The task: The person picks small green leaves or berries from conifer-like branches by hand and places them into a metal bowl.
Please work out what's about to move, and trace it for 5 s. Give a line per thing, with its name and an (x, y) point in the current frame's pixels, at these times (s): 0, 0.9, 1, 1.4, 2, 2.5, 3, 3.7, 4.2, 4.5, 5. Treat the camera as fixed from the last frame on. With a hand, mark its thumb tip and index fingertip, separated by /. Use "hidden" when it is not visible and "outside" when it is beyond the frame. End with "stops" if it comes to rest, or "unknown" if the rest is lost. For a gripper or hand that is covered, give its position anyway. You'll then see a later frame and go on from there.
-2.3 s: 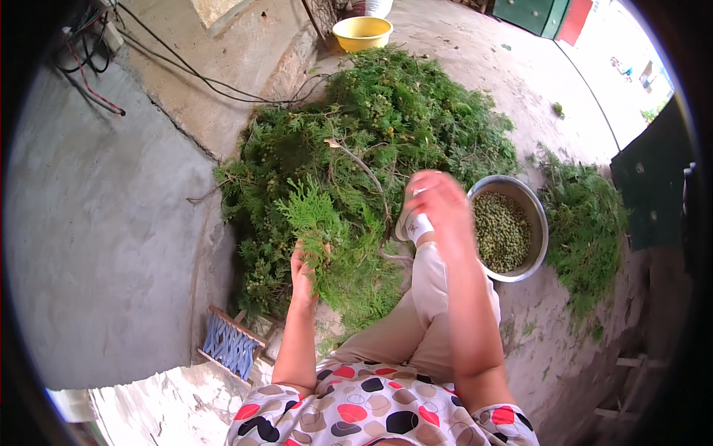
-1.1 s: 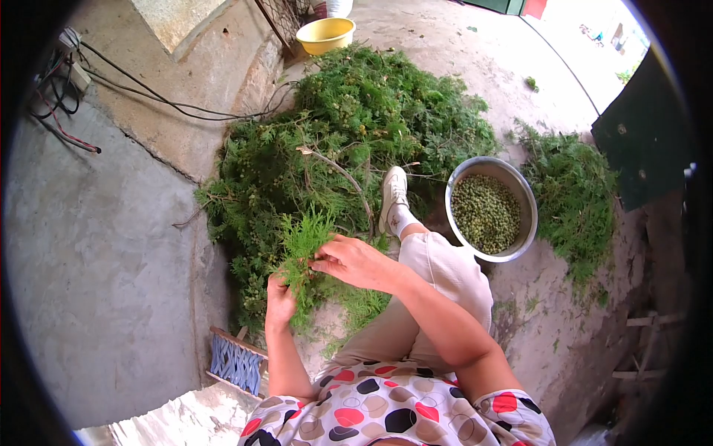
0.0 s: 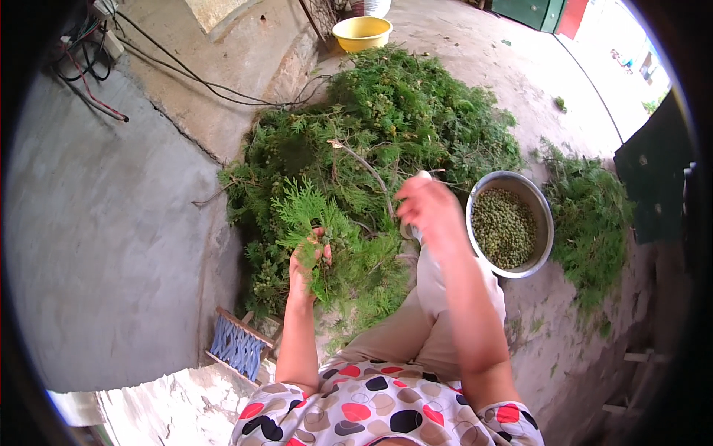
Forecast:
green conifer branch: (340, 251) (352, 257) (352, 256) (342, 253) (349, 249) (355, 253) (335, 246) (342, 255) (348, 250) (346, 249) (340, 245)
left hand: (315, 245)/(322, 229) (335, 254)/(336, 244) (335, 253)/(337, 244) (315, 251)/(317, 239) (327, 239)/(331, 233) (338, 248)/(340, 243) (309, 237)/(313, 234) (327, 248)/(328, 238) (318, 244)/(321, 237) (305, 238)/(309, 225) (322, 238)/(329, 229)
right hand: (420, 190)/(409, 188) (350, 237)/(353, 238) (350, 236)/(352, 238) (380, 210)/(372, 212) (378, 217)/(372, 204) (358, 246)/(355, 239) (480, 173)/(468, 154) (348, 247)/(345, 234) (384, 206)/(391, 196) (498, 169)/(482, 156) (341, 254)/(344, 241)

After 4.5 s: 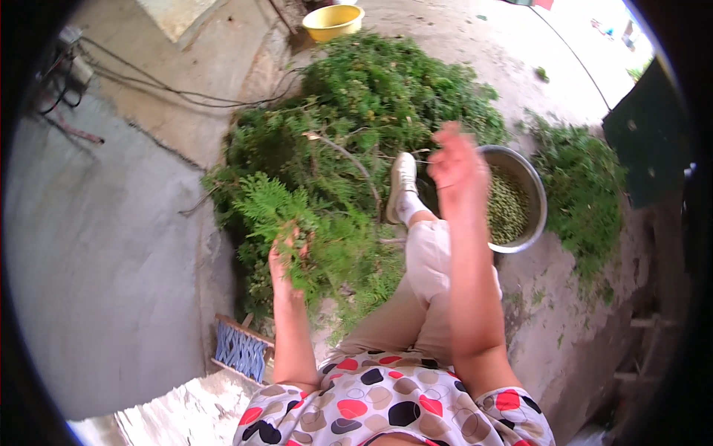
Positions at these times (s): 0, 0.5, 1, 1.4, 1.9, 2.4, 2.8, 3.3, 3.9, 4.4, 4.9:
left hand: (280, 240)/(284, 227) (296, 238)/(303, 228) (311, 245)/(301, 227) (309, 243)/(302, 227) (286, 245)/(292, 227) (305, 245)/(310, 236) (288, 249)/(296, 239) (280, 248)/(286, 233) (296, 249)/(299, 233) (275, 247)/(283, 235) (281, 247)/(288, 229)
right hand: (466, 143)/(447, 131) (315, 253)/(316, 239) (328, 253)/(326, 242) (358, 218)/(357, 211) (425, 154)/(413, 151) (325, 239)/(329, 226) (349, 216)/(351, 208) (412, 167)/(404, 153) (323, 252)/(323, 242) (369, 193)/(358, 187) (354, 207)/(356, 194)

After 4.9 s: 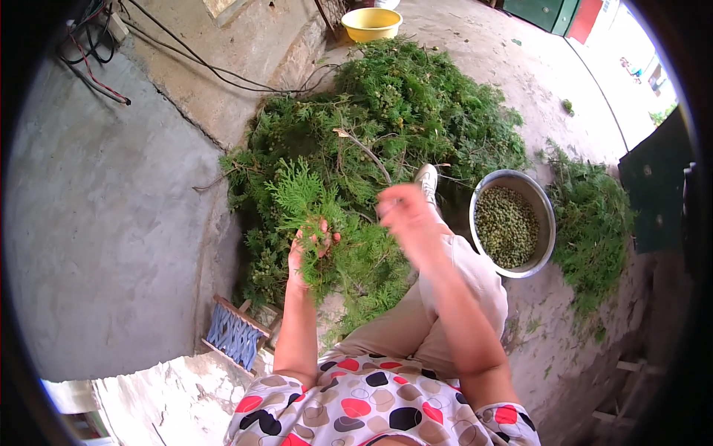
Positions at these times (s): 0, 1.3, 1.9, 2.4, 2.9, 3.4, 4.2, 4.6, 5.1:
green conifer branch: (340, 243) (332, 245) (342, 246) (336, 253) (336, 254) (334, 249) (334, 252) (334, 264) (343, 254)
left hand: (302, 237)/(312, 220) (296, 237)/(311, 223) (322, 249)/(312, 219) (325, 254)/(325, 243) (319, 241)/(322, 241) (314, 238)/(317, 244) (325, 257)/(326, 246) (316, 262)/(318, 248) (315, 246)/(318, 244)
right hand: (387, 209)/(390, 197) (353, 241)/(354, 228) (346, 240)/(348, 224) (345, 243)/(354, 229) (341, 247)/(347, 239) (493, 174)/(477, 151) (345, 255)/(343, 240) (350, 259)/(345, 252) (400, 204)/(388, 189)

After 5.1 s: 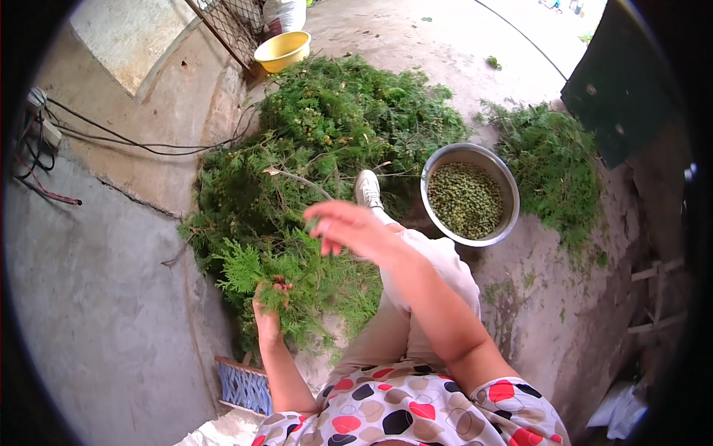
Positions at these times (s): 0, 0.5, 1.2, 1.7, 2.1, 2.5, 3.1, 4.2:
green conifer branch: (303, 284) (297, 277) (298, 280) (291, 279) (293, 282) (296, 288) (290, 263) (285, 221)
left hand: (274, 285)/(278, 282) (282, 279)/(288, 273) (287, 282)/(288, 278) (264, 281)/(268, 280) (276, 282)/(289, 272) (294, 289)/(301, 284) (280, 262)/(261, 234) (326, 270)/(336, 257)
right hand: (326, 225)/(313, 214) (306, 263)/(307, 254) (302, 278)/(303, 272) (366, 185)/(347, 178) (306, 260)/(295, 260) (300, 275)/(289, 265) (301, 270)/(292, 245) (329, 208)/(321, 205)

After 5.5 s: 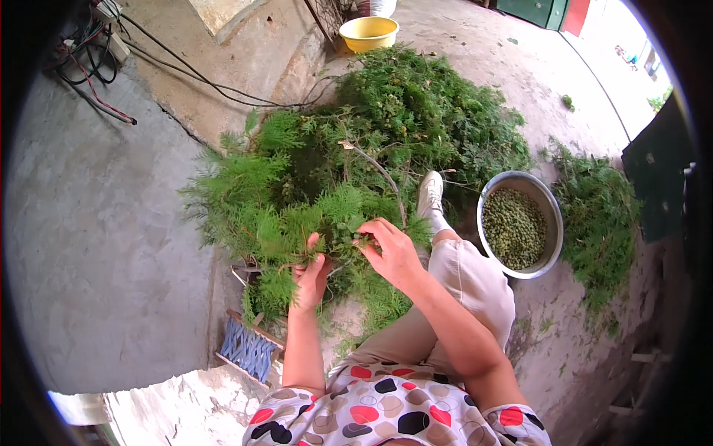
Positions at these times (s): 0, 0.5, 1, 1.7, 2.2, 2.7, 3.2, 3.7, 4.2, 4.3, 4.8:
green conifer branch: (295, 223) (346, 244) (327, 229) (328, 231) (324, 228) (327, 235) (337, 236) (324, 227) (327, 227) (327, 231) (320, 223)
left hand: (321, 255)/(314, 232) (349, 248)/(345, 240) (345, 254)/(341, 241) (340, 258)/(335, 246) (339, 258)/(337, 247) (335, 261)/(334, 251) (341, 254)/(339, 247) (348, 254)/(349, 245) (342, 253)/(340, 247) (340, 252)/(336, 249) (349, 252)/(344, 250)
right hand: (362, 244)/(365, 231) (368, 242)/(371, 228) (354, 253)/(358, 239) (505, 177)/(487, 168) (358, 252)/(351, 238) (390, 210)/(382, 204) (463, 187)/(449, 183) (363, 255)/(359, 238) (377, 230)/(377, 221) (399, 208)/(398, 201) (508, 180)/(496, 169)

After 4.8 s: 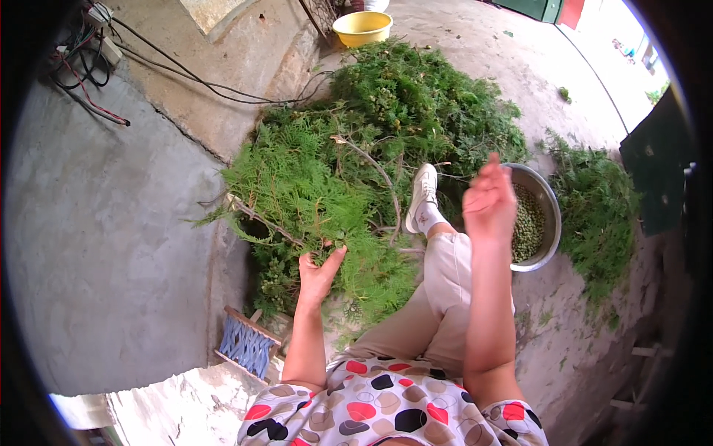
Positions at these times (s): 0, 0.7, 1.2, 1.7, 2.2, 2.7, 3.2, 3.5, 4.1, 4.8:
green conifer branch: (312, 217) (321, 220) (322, 227) (321, 227) (321, 219) (319, 228) (317, 238) (316, 234) (353, 205) (375, 176)
left hand: (341, 246)/(336, 244) (347, 255)/(347, 247) (336, 253)/(334, 249) (339, 245)/(335, 240) (345, 254)/(347, 247) (330, 249)/(329, 241) (277, 260)/(279, 262) (292, 255)/(304, 240) (361, 256)/(353, 246) (296, 254)/(284, 247)
right hand: (501, 171)/(488, 160) (358, 244)/(361, 235) (408, 191)/(401, 183) (491, 187)/(488, 150) (351, 249)/(351, 238) (465, 174)/(449, 168) (393, 204)/(381, 193) (348, 247)/(344, 222) (358, 228)/(365, 200) (430, 187)/(434, 166)

